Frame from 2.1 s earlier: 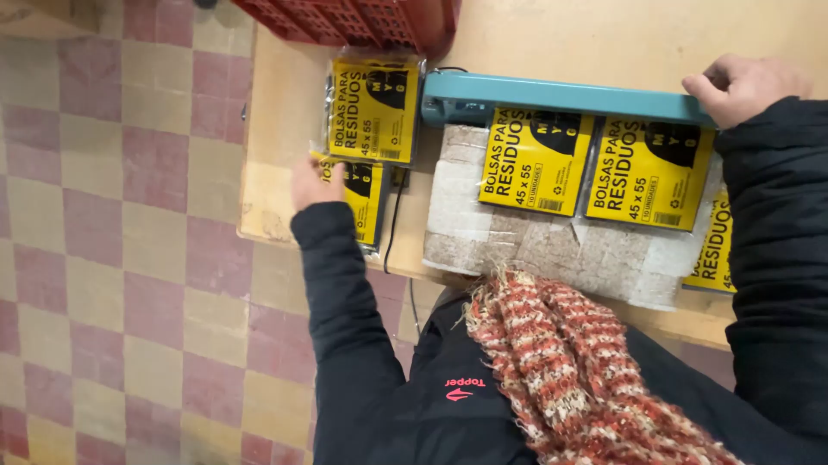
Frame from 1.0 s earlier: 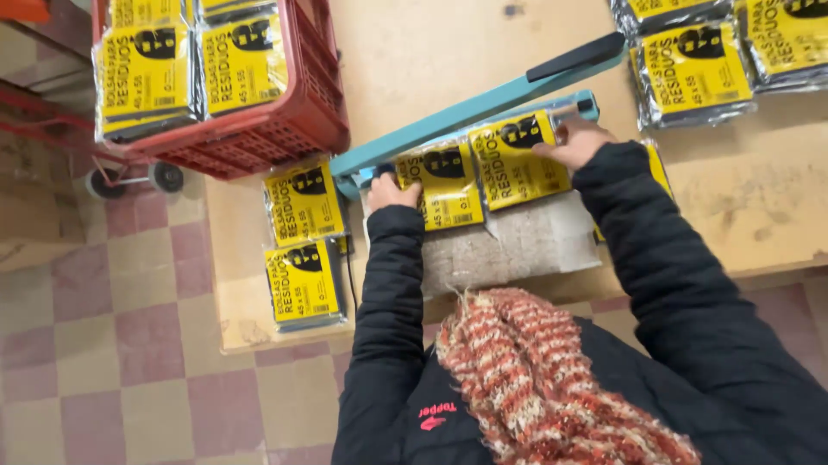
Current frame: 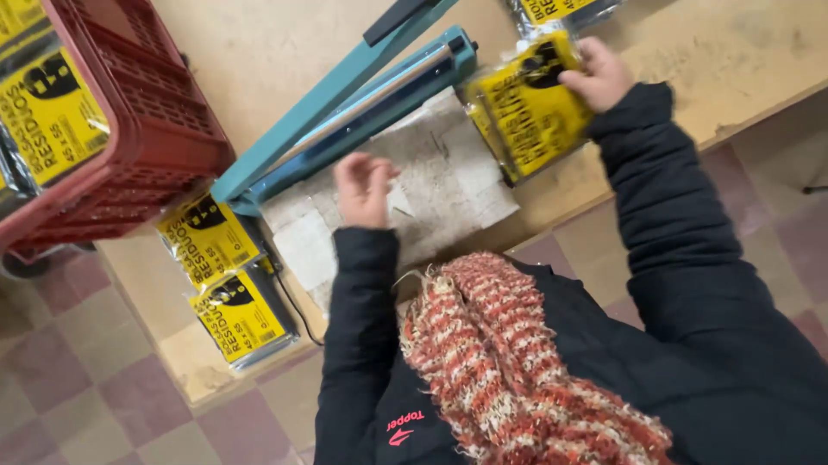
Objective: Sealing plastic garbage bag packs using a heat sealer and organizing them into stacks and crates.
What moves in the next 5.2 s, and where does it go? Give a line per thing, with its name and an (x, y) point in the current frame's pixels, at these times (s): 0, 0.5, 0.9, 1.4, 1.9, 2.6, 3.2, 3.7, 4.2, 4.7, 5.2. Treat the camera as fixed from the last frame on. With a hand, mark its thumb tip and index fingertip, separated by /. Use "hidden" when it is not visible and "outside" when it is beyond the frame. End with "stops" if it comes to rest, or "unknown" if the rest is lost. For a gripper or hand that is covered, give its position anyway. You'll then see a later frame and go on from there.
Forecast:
yellow garbage bag pack: (533, 103) (564, 102) (581, 91) stops
yellow garbage bag pack: hidden hidden hidden hidden (362, 223) (385, 187) (398, 160) (393, 146) (381, 170) stops
yellow garbage bag pack: (241, 316) (241, 316) (252, 295) (244, 293) (292, 286) (446, 146) (472, 136) (469, 120) (453, 130) (446, 121) (441, 121)
left hand: (381, 169)/(365, 158) (251, 295)/(231, 305) (264, 289)/(244, 299) (252, 288)/(240, 279) (283, 275)/(272, 266) (314, 180)/(316, 182) (319, 172)/(314, 171) (310, 169)/(297, 166) (313, 169)/(305, 172) (314, 174)/(307, 175) (365, 167)/(343, 156)
right hand: (563, 76)/(563, 52) (559, 87)/(572, 71) (309, 280)/(305, 264) (303, 269)/(305, 255) (348, 213)/(342, 217) (456, 82)/(452, 83) (501, 63)/(491, 58) (493, 66)/(505, 62) (469, 67)/(474, 61) (459, 55)/(463, 50) (460, 61)/(463, 56)

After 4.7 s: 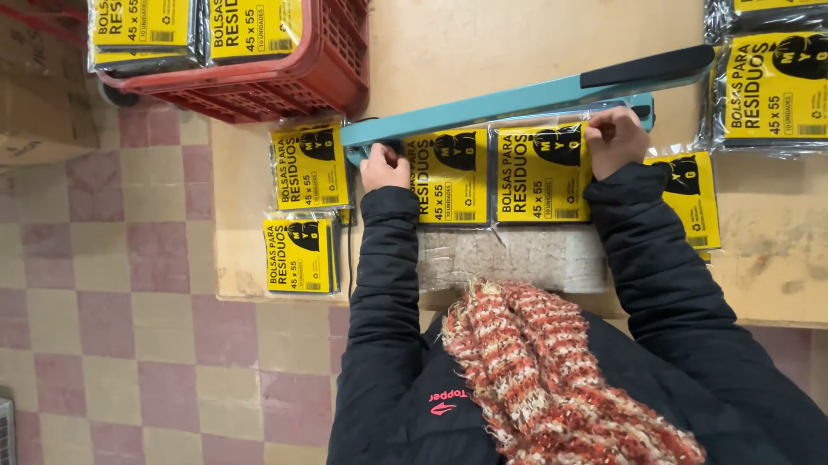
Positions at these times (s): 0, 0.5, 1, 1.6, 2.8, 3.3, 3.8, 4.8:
teal heat sealer lever arm: (530, 98) (530, 98) (499, 120) (489, 122) (492, 139) (500, 131) (514, 119) (514, 119)
yellow garbage bag pack: (444, 176) (446, 181) (443, 184) (446, 181) (475, 191) (470, 148) (471, 142) (486, 169)
yellow garbage bag pack: (543, 173) (542, 174) (539, 181) (539, 181) (539, 181) (539, 181) (539, 181) (576, 179)
left hand: (399, 158)/(393, 157) (455, 181)/(442, 162) (519, 230)/(527, 178) (523, 228)/(529, 179) (314, 260)/(295, 261) (439, 208)/(412, 191) (461, 199)/(437, 176) (460, 211)/(431, 184)
right hand: (591, 124)/(598, 121) (597, 135)/(603, 133) (536, 99)/(561, 89) (538, 105)/(562, 96) (569, 127)/(590, 127) unknown

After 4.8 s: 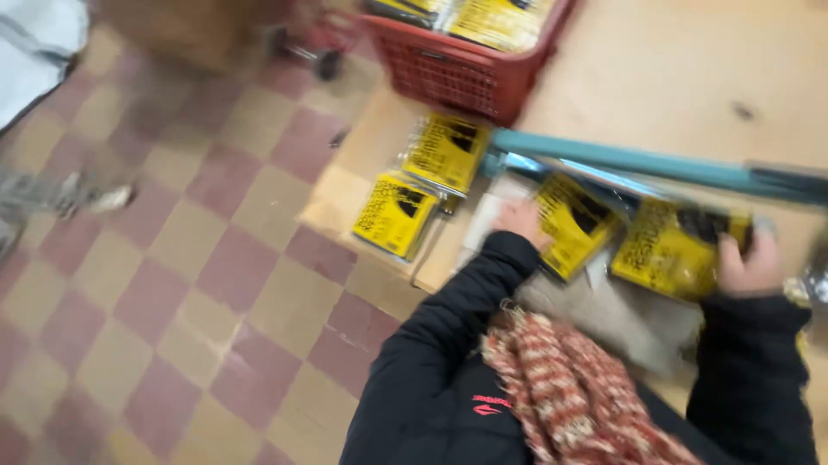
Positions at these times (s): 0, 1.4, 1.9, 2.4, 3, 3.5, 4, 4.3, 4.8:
yellow garbage bag pack: (572, 225) (559, 207) hidden hidden hidden hidden hidden hidden hidden
yellow garbage bag pack: (679, 251) (574, 249) (787, 335) (776, 326) (766, 318) stops
yellow garbage bag pack: (393, 214) (393, 214) (393, 214) (393, 214) (417, 225) (427, 226) (477, 266) (546, 274) (604, 291)
left hand: (550, 239)/(534, 205) (549, 235)/(550, 203) (490, 242)/(488, 241) (403, 226)/(378, 214) (400, 227)/(373, 219) (408, 226)/(394, 226) (442, 273)/(434, 246) (503, 254)/(505, 246) (563, 250)/(561, 250)
right hand: (723, 238)/(737, 239) (610, 253)/(644, 230) outside unknown

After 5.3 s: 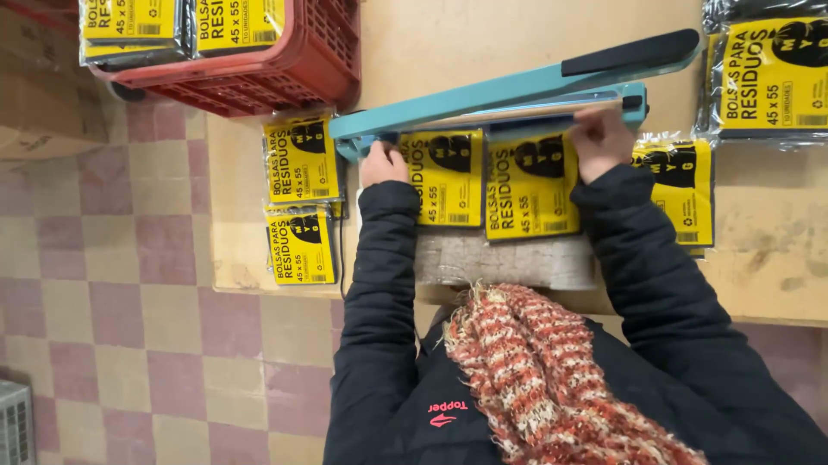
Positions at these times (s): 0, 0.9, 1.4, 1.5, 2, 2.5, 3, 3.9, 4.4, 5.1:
teal heat sealer lever arm: (517, 88) (517, 88) (517, 88) (517, 88) (473, 105) (483, 118) (485, 108) (491, 105) (481, 93) (530, 81)
yellow garbage bag pack: (533, 185) (530, 168) (526, 168) (527, 167) (533, 171) stops
left hand: (394, 147)/(390, 147) (435, 174)/(416, 144) (466, 227)/(454, 171) (464, 228)/(456, 174) (520, 225)/(526, 179) (519, 223)/(514, 197) (478, 224)/(461, 206) (460, 219)/(440, 219) (442, 197)/(423, 191) (430, 177)/(407, 164)
right hand: (574, 128)/(579, 119) (532, 163)/(537, 130) (515, 170)/(518, 124) (520, 167)/(523, 128) (530, 71)/(555, 62) (539, 87)/(557, 83) (548, 75)/(567, 76) (554, 72)/(571, 75) (562, 62)/(573, 58) (548, 162)/(582, 143)

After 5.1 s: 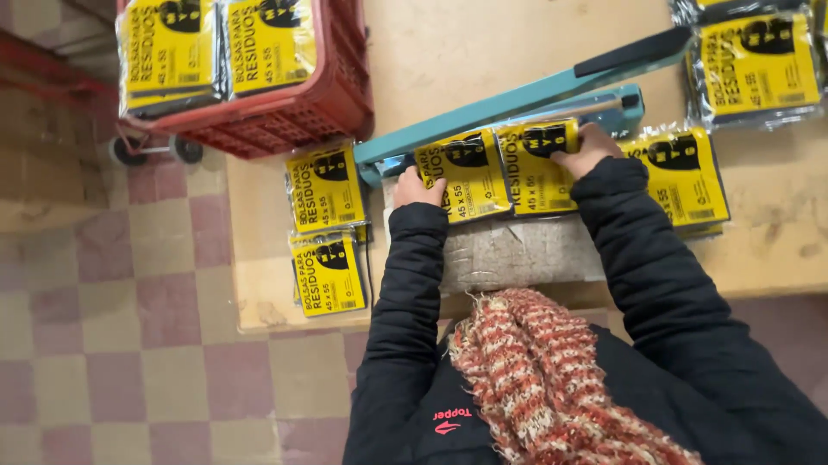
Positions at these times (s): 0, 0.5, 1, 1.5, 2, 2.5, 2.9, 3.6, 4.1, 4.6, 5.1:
yellow garbage bag pack: (462, 176) (470, 199) (534, 180) hidden hidden hidden hidden hidden hidden hidden hidden
yellow garbage bag pack: (541, 165) (566, 199) (582, 198) (657, 179) hidden hidden hidden hidden hidden hidden hidden
stack of yellow garbage bag packs: (679, 187) (679, 187) (679, 187) (679, 187) (664, 188) (702, 195) (766, 158) (749, 191) (750, 174) (820, 160) outside
left hand: (442, 181)/(418, 171) (447, 196)/(442, 182) (553, 187)/(543, 164) (634, 169)/(615, 149) (645, 222)/(626, 234) (670, 195)/(641, 189) (729, 195)/(679, 149) (668, 173)/(691, 154) (707, 145)/(703, 152) (788, 181)/(781, 125) outside
right hand: (552, 156)/(581, 135) (583, 175)/(585, 149) (618, 171)/(633, 142) (649, 151)/(656, 104) (642, 168)/(618, 139) (705, 184)/(677, 170) (763, 191)/(769, 156) (746, 198)/(758, 171) (740, 192)/(714, 175) (758, 187)/(729, 166) (822, 223)/(786, 195)

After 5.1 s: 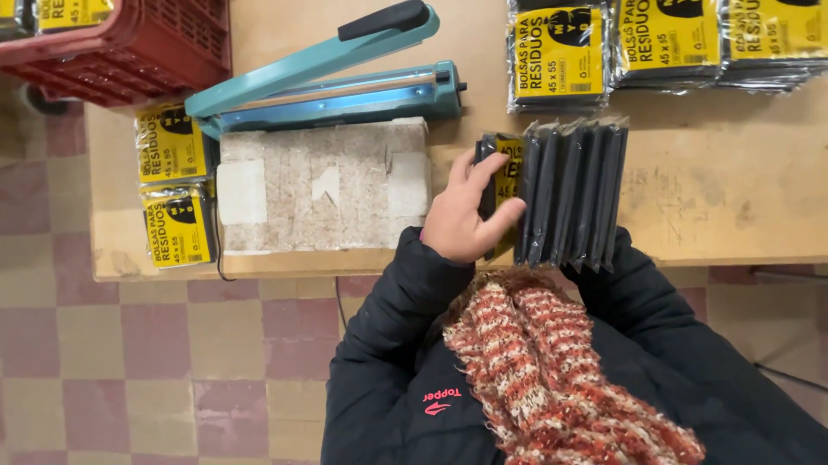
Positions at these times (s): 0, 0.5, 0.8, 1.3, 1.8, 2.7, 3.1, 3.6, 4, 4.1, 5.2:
stack of yellow garbage bag packs: (556, 191) (573, 213) (614, 230) (778, 262) outside outside outside (825, 90) outside outside hidden
left hand: (506, 205)/(499, 153) (532, 223)/(540, 177) (560, 224)/(583, 179) (717, 254)/(767, 206) outside (817, 226)/(781, 152) (723, 234)/(720, 222) (748, 171)/(756, 166) (805, 204)/(796, 218) (791, 225)/(783, 231) (336, 256)/(359, 251)
right hand: (578, 229)/(561, 200) (601, 263)/(585, 228) (622, 270)/(606, 233) (724, 298)/(700, 258) (790, 278)/(749, 238) (783, 243)/(748, 215) (796, 179)/(765, 169) (791, 93)/(776, 69) (821, 185)/(794, 177) (771, 222)/(735, 221) (339, 255)/(328, 259)

